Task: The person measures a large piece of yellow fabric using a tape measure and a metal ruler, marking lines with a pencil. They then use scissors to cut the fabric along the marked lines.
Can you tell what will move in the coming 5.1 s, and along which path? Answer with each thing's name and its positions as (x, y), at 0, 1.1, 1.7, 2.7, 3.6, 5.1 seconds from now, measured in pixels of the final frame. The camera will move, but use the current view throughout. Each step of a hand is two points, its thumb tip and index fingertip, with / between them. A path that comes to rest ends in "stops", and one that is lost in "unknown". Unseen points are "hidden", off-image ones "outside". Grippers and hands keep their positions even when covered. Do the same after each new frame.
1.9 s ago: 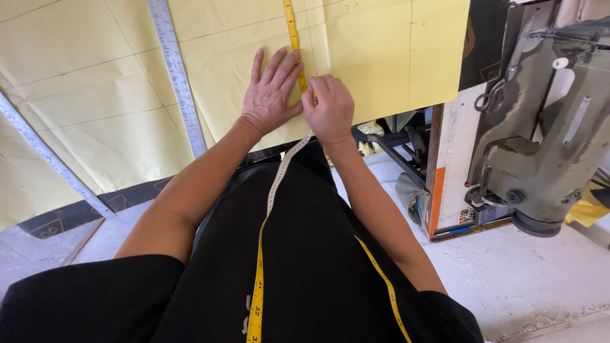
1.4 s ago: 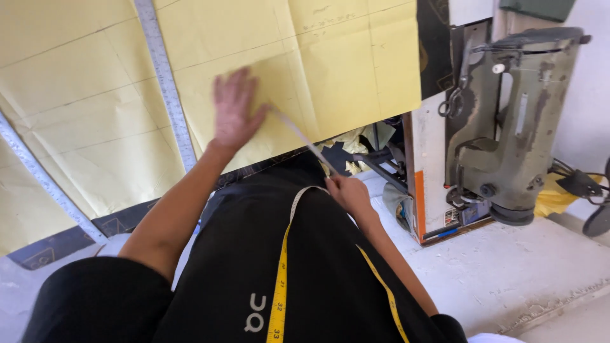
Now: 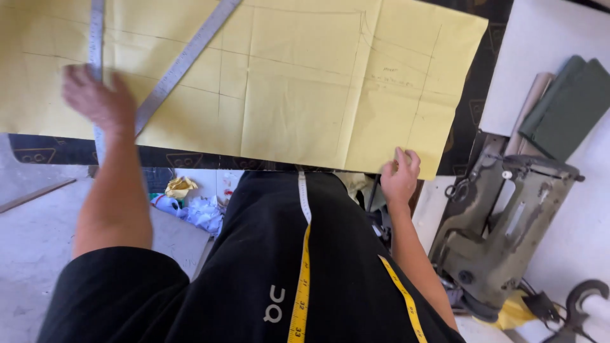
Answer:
orange pencil: hidden (422, 131) (400, 143) hidden (310, 101) (421, 120)
curved metal ruler: (96, 43) (132, 101) (316, 89) (318, 122) (304, 125) hidden
left hand: (112, 74)/(94, 70) (118, 110)/(120, 115) (353, 125)/(348, 116) (318, 120)/(276, 111) (322, 123)/(277, 115) unknown
right hand: (392, 164)/(396, 150) (415, 131)/(414, 120) (387, 144)/(383, 139) (383, 148)/(374, 135) (312, 101)/(304, 100) (423, 104)/(419, 116)

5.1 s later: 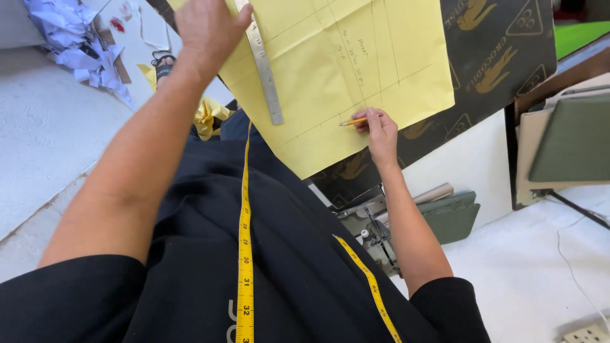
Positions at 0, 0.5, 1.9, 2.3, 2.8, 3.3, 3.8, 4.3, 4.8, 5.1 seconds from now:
orange pencil: (355, 122) (360, 118) (328, 123) (303, 87) (287, 18) outside (275, 42) (321, 105) (321, 124) (310, 144)
curved metal ruler: hidden (246, 48) (276, 76) (272, 68) (268, 62) (267, 64) (269, 68) (269, 71) (259, 95) (260, 96)
right hand: (370, 109)/(357, 117) (374, 108)/(361, 114) (324, 126)/(322, 127) (300, 94)/(311, 100) (280, 17)/(274, 10) outside (266, 42)/(262, 37) (319, 102)/(314, 102) (319, 125)/(314, 122) (304, 145)/(302, 143)

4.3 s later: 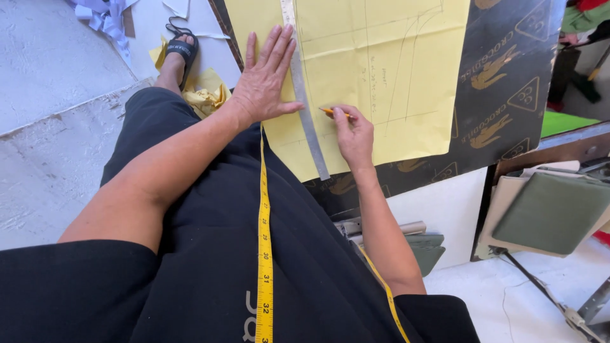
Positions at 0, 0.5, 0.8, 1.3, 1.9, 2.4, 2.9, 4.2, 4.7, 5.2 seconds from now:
orange pencil: (335, 113) (331, 133) (313, 149) (314, 147) (312, 147) hidden hidden hidden hidden hidden
curved metal ruler: (296, 67) (279, 87) (279, 88) (279, 90) (278, 87) (276, 72) (282, 17) (352, 207) (353, 230) (353, 230)
straight metal ruler: hidden hidden hidden hidden hidden hidden hidden outside (368, 35) (345, 152)
left hand: (307, 107)/(294, 38) (290, 124)/(282, 59) (289, 121)/(283, 57) (289, 118)/(281, 54) (288, 116)/(283, 52) (287, 113)/(279, 50) (271, 71)/(281, 37) outside (356, 46)/(350, 34) (341, 155)/(367, 139)
right hand: (336, 110)/(330, 109) (329, 133)/(323, 128) (308, 148)/(305, 146) (309, 145)/(305, 143) (306, 145)/(303, 144) (292, 79)/(296, 92) (305, 121)/(310, 111) (290, 205)/(294, 212) (283, 158)/(288, 151) (242, 166)/(227, 168)

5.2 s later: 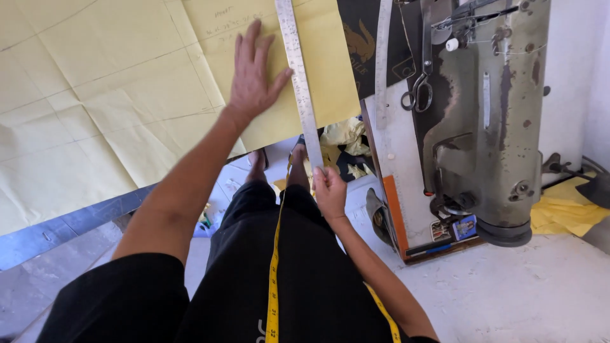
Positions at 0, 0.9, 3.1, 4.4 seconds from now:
orange pencil: hidden (338, 155) hidden (304, 67)
straight metal ruler: (295, 62) (297, 87) (295, 87) (256, 91)
left hand: (292, 71)/(274, 38) (303, 78)/(289, 26) (301, 82)/(286, 23) (263, 79)/(246, 33)
right hand: (317, 171)/(319, 184) (347, 144)/(335, 144) unknown

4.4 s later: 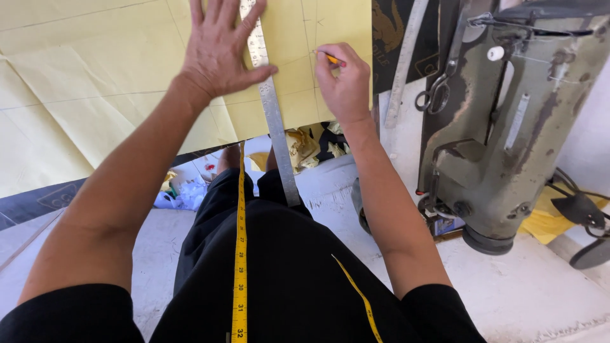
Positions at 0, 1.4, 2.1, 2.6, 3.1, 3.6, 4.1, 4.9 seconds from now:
orange pencil: (332, 59) (349, 154) (363, 64) outside outside hidden hidden hidden
curved metal ruler: (407, 52) (294, 13) outside outside (297, 21) (299, 24) (412, 9) (409, 39)
straight metal ruler: (264, 76) (103, 19) (103, 19) (103, 19) (103, 19) (103, 19) (108, 37) (111, 72)
left hand: (278, 66)/outside (303, 4)/outside (304, 0)/outside outside (301, 5)/outside (303, 23)/outside (189, 165)/(154, 158) (166, 160)/(146, 162)
right hand: (325, 59)/(321, 64) (335, 146)/(340, 132) (361, 55)/(350, 58) outside outside (332, 154)/(339, 153) (405, 111)/(413, 110) (375, 150)/(377, 142)

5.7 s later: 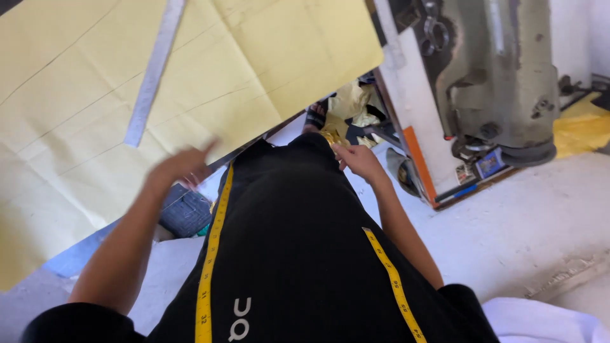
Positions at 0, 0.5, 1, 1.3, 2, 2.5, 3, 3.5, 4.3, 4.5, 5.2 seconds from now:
yellow tape measure: (213, 238) (190, 203) (246, 155) (279, 145) (277, 137) (283, 130) (287, 130) (288, 134) (286, 129) (289, 129) (261, 220)
orange pencil: hidden (233, 122) (303, 119) (337, 117) (330, 54) (319, 50) (314, 45) (305, 48) (270, 69) (295, 52) (398, 15)
curved metal ruler: (388, 24) (388, 24) (388, 24) (388, 24) (388, 24) (388, 24) (388, 24) (388, 24) (388, 24) (388, 24) outside
straight metal ruler: (160, 52) (160, 52) (160, 52) (160, 52) (160, 52) (160, 52) (160, 52) (160, 52) (160, 52) (160, 52) outside
left hand: (212, 147)/(206, 156) (220, 155)/(228, 159) (219, 61)/(241, 51) (256, 55)/(271, 62) (276, 40)/(276, 52) (280, 35)/(278, 50) (252, 68)/(252, 83) (255, 71)/(252, 86) (258, 73)/(254, 86) (261, 88)/(256, 96) (166, 85)/(151, 78)
right hand: (333, 144)/(336, 162) (228, 99)/(218, 92) (277, 141)/(269, 137) (345, 84)/(325, 99) (320, 45)/(310, 38) (314, 44)/(302, 35) (310, 42)/(301, 34) (285, 37)/(276, 31) (256, 73)/(253, 73) (287, 57)/(292, 67) (383, 31)/(397, 25)

